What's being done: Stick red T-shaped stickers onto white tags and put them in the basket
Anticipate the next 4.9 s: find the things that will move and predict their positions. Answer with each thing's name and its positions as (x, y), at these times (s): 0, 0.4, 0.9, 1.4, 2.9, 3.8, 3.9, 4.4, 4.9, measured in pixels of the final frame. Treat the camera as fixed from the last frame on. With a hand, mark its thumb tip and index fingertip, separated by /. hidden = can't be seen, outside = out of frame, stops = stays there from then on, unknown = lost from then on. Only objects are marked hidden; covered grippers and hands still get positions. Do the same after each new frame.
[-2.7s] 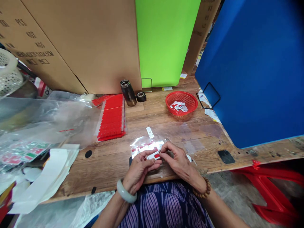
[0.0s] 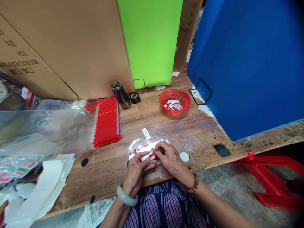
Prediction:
white tag: (146, 134) (146, 134) (146, 134) (146, 134) (146, 134) (143, 134) (142, 135) (142, 136) (150, 127)
left hand: (152, 158)/(149, 153) (151, 158)/(150, 152) (150, 158)/(148, 152) (152, 156)/(148, 155) (149, 152)/(148, 152) (150, 152)/(148, 150) (150, 153)/(147, 150) (147, 151)/(148, 150) (137, 146)/(146, 148)
right hand: (158, 151)/(156, 153) (157, 151)/(156, 153) (159, 145)/(157, 146) (153, 151)/(153, 155) (150, 154)/(152, 154) (148, 136)/(146, 135) (149, 135)/(146, 136) (146, 136)/(146, 136) (150, 128)/(150, 131)

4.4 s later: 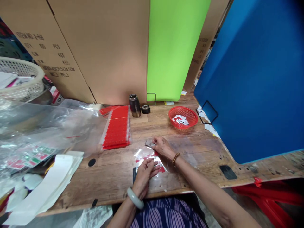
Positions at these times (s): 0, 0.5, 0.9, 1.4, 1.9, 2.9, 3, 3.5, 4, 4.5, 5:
white tag: (150, 145) (160, 137) (152, 157) (145, 154) (144, 153) (144, 151) (144, 152) (147, 155) (152, 160) stops
red T-shaped sticker: hidden hidden hidden hidden hidden (154, 154) (153, 155) (158, 157) (156, 161) stops
left hand: (155, 160)/(155, 160) (146, 153)/(153, 157) (153, 160)/(153, 159) (146, 155)/(145, 156) (146, 154)/(144, 151) (146, 153)/(143, 150) (147, 153)/(143, 150) (148, 158)/(146, 153) (156, 166)/(152, 157) stops
right hand: (154, 146)/(154, 145) (161, 138)/(160, 141) (160, 158)/(154, 158) (158, 153)/(155, 153) (158, 153)/(154, 153) (156, 153)/(156, 156) (156, 155)/(156, 158) (160, 155)/(162, 156) (160, 159)/(161, 160) stops

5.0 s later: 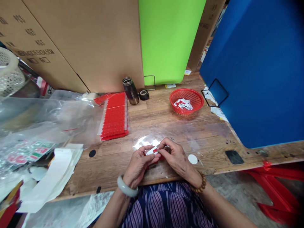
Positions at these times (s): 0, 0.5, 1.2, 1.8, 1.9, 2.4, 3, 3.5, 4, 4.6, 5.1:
white tag: (152, 151) (152, 150) (152, 150) (151, 148) (151, 148) (151, 151) (151, 151) (150, 152) (151, 154) (151, 156) (152, 159)
red T-shaped sticker: (155, 151) (155, 151) (155, 150) (154, 149) (154, 149) (155, 151) (155, 151) (154, 152) (158, 153) (158, 155) (160, 158)
left hand: (157, 155)/(154, 146) (157, 154)/(153, 146) (157, 154)/(153, 146) (156, 150)/(152, 145) (156, 150)/(152, 145) (156, 152)/(153, 147) (157, 152)/(153, 147) (155, 154)/(152, 148) (156, 156)/(153, 152) (157, 158)/(155, 154) (159, 160)/(157, 157)
right hand: (160, 149)/(160, 151) (160, 149)/(160, 150) (160, 148)/(159, 151) (158, 151)/(158, 153) (158, 151)/(158, 153) (162, 148)/(160, 151) (161, 148)/(160, 149) (160, 148)/(158, 150) (163, 145)/(161, 141) (159, 149)/(156, 152) (160, 162)/(156, 156)

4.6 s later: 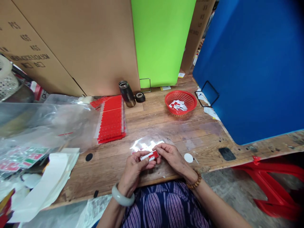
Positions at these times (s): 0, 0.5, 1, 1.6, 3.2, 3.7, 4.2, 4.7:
left hand: (154, 157)/(152, 154) (155, 159)/(153, 157) (156, 160)/(154, 157) (156, 156)/(153, 156) (151, 160)/(150, 147) stops
right hand: (156, 149)/(153, 152) (157, 162)/(153, 156) (158, 164)/(153, 154) (152, 156)/(156, 158) (167, 146)/(164, 139) unknown

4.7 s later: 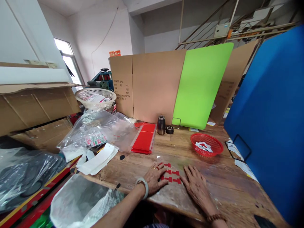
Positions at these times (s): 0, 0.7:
left hand: (169, 184)/(168, 170) (157, 168)/(161, 164)

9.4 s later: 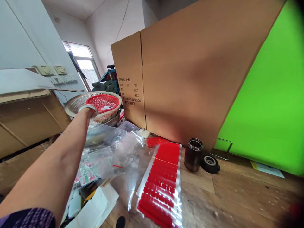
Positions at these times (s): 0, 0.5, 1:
red plastic basket of plain tags: hidden (108, 104) (213, 215)

